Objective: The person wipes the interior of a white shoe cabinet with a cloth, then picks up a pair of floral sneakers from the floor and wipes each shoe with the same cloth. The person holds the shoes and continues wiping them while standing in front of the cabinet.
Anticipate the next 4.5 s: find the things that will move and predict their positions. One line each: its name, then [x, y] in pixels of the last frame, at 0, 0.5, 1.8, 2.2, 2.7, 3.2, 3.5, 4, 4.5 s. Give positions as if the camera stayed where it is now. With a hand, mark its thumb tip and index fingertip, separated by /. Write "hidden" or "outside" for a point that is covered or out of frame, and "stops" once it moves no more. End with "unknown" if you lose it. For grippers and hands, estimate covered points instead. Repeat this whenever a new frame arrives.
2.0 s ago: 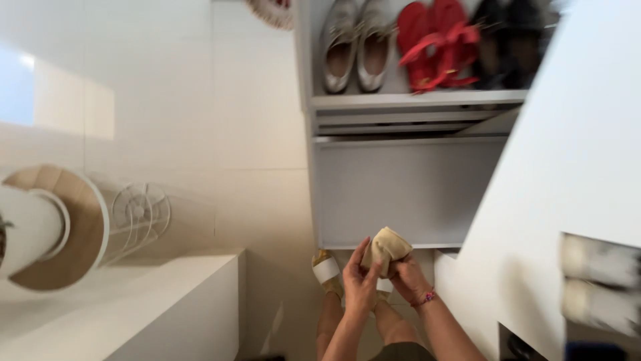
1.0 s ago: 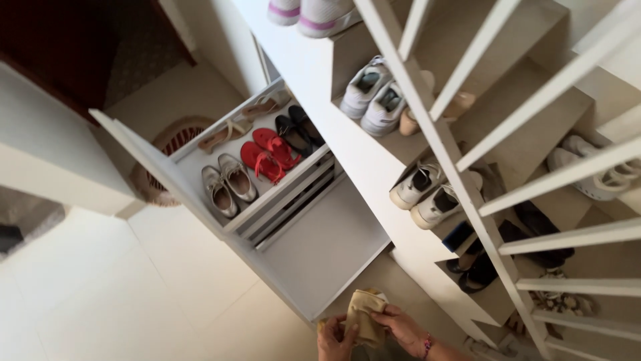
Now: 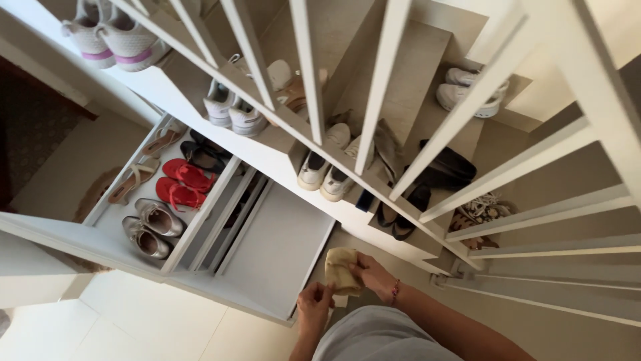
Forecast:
yellow cloth: [343, 271] [368, 264] [365, 224] [355, 215] [360, 201] [377, 200] stops
left hand: [332, 284]/[328, 301] [360, 271]/[358, 278] [348, 242]/[350, 252] [347, 224]/[341, 215] [355, 227]/[351, 214] [367, 228]/[363, 218] [379, 233]/[373, 220] [382, 241]/[379, 231] [393, 252]/[393, 245]
right hand: [350, 266]/[341, 258] [378, 256]/[371, 250] [373, 228]/[377, 224] [362, 223]/[365, 218] [358, 207]/[365, 198] [367, 221]/[372, 209] [379, 226]/[390, 215] [392, 250]/[395, 241] [404, 259]/[404, 255]

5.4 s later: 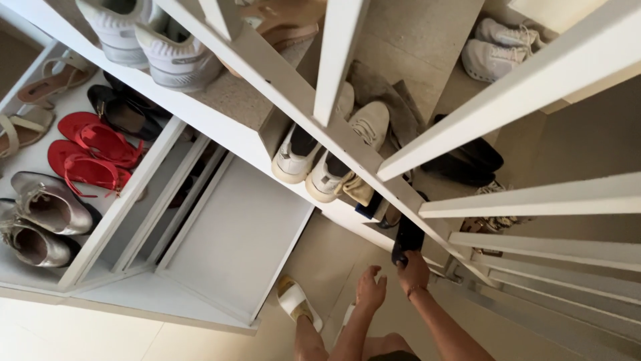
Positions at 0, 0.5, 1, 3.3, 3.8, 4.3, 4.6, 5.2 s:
black loafer: [408, 238] [393, 273] [389, 278] [401, 203] stops
left hand: [383, 276]/[380, 269] [388, 295]/[381, 285] [387, 296]/[377, 287] unknown
right hand: [399, 260]/[404, 255] [389, 324]/[386, 317] [390, 304]/[387, 290] unknown

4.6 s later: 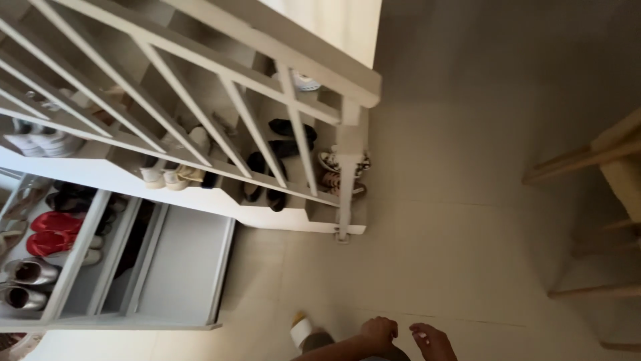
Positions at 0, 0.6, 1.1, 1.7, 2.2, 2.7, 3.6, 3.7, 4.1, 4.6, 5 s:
floral high-top sneaker: [340, 163] [340, 163] [340, 163] [340, 163] [340, 163] [340, 163] [340, 163] [340, 163] [337, 160] [394, 160] [441, 207]
floral high-top sneaker: [346, 154] [346, 154] [346, 154] [346, 154] [346, 154] [346, 154] [346, 154] [328, 166] [336, 140] [388, 145] [427, 184]
left hand: outside/[395, 336] [443, 252]/[443, 247] [442, 192]/[441, 192] [415, 182]/[413, 180] [413, 184]/[409, 186] [389, 179]/[389, 180] [357, 201]/[356, 199] [358, 200]/[358, 200] [371, 190]/[367, 186] [393, 153]/[390, 152] [410, 207]/[399, 214]
right hand: [415, 333]/[410, 328] [432, 205]/[427, 199] [464, 191]/[458, 185] [459, 154]/[451, 153] [430, 157]/[425, 158] [404, 182]/[399, 184] [364, 206]/[365, 204] [362, 201]/[364, 202] [357, 171]/[362, 169] [390, 172]/[392, 174] [400, 203]/[400, 203]

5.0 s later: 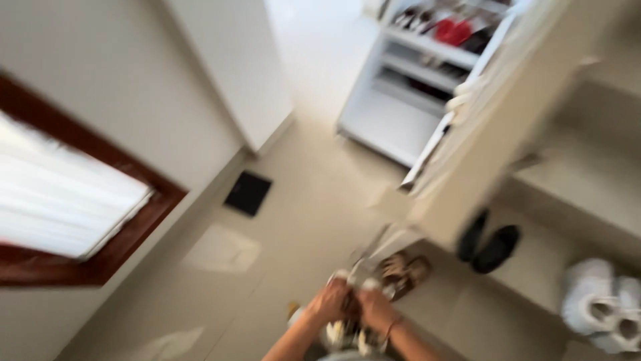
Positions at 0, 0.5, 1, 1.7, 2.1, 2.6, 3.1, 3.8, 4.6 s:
floral high-top sneaker: [340, 306] [117, 10] outside outside outside outside outside outside outside
floral high-top sneaker: [371, 311] [238, 118] [236, 18] outside outside outside outside outside outside
left hand: [352, 308]/[352, 291] [278, 183]/[276, 183] [283, 106]/[279, 108] [326, 46]/[320, 43] [357, 48]/[355, 44] [376, 67]/[375, 64] [385, 33]/[390, 32] [394, 35]/[392, 35] [395, 32]/[390, 33]
right hand: [361, 307]/[361, 307] [291, 201]/[290, 189] [303, 113]/[296, 95] [351, 60]/[357, 51] [375, 75]/[378, 70] [385, 53]/[397, 54] [401, 24]/[396, 21] [418, 22]/[413, 16] [438, 53]/[442, 42]

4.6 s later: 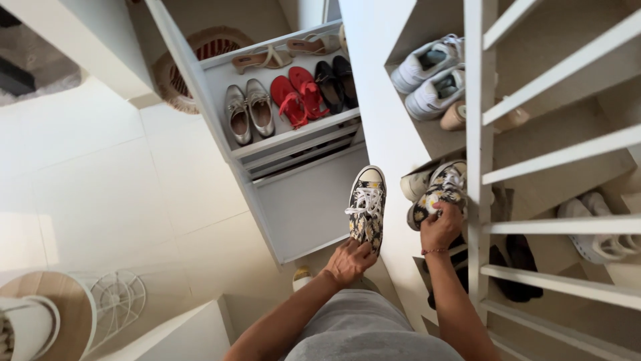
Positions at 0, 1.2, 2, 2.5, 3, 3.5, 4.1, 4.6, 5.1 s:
floral high-top sneaker: [367, 209] [370, 205] [381, 204] [385, 193] [390, 206] [384, 216] [359, 219] [372, 207] [389, 195]
left hand: [371, 254]/[366, 263] [377, 251]/[369, 262] [348, 251]/[348, 240] [357, 221]/[356, 218] [344, 213]/[357, 203] [363, 239]/[368, 228] [345, 230]/[351, 222] [341, 209]/[356, 210] [358, 219]/[370, 201]
right hand: [436, 215]/[435, 207] [376, 228]/[399, 221] [380, 242]/[380, 230] [370, 243]/[371, 230] [361, 245]/[369, 233] [377, 240]/[396, 199] [438, 236]/[440, 227] [433, 225]/[456, 223] [442, 220]/[471, 215]

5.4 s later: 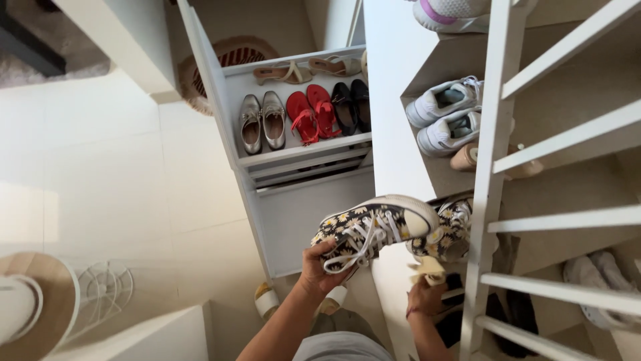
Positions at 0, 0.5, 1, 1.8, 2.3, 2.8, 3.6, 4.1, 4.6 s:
yellow cloth: [429, 270] [375, 263] [379, 223] [370, 227] [421, 262] [398, 249] [365, 295] [325, 252] [330, 332]
floral high-top sneaker: [373, 232] [328, 246] [309, 247] [287, 263] [317, 252] [329, 240] [280, 222] [310, 289] [299, 278]
left hand: [334, 243]/[347, 234] [298, 259]/[323, 235] [307, 273]/[303, 271] [281, 271]/[273, 274] [274, 266]/[294, 257] [315, 278]/[326, 271] [257, 247]/[265, 223] [303, 268]/[327, 261] [290, 245]/[312, 253]
right hand: [424, 275]/[438, 280] [370, 263]/[386, 255] [384, 220]/[391, 222] [368, 221]/[372, 216] [419, 259]/[433, 248] [391, 238]/[394, 234] [384, 307]/[354, 288] [346, 255]/[332, 232] [325, 338]/[324, 308]

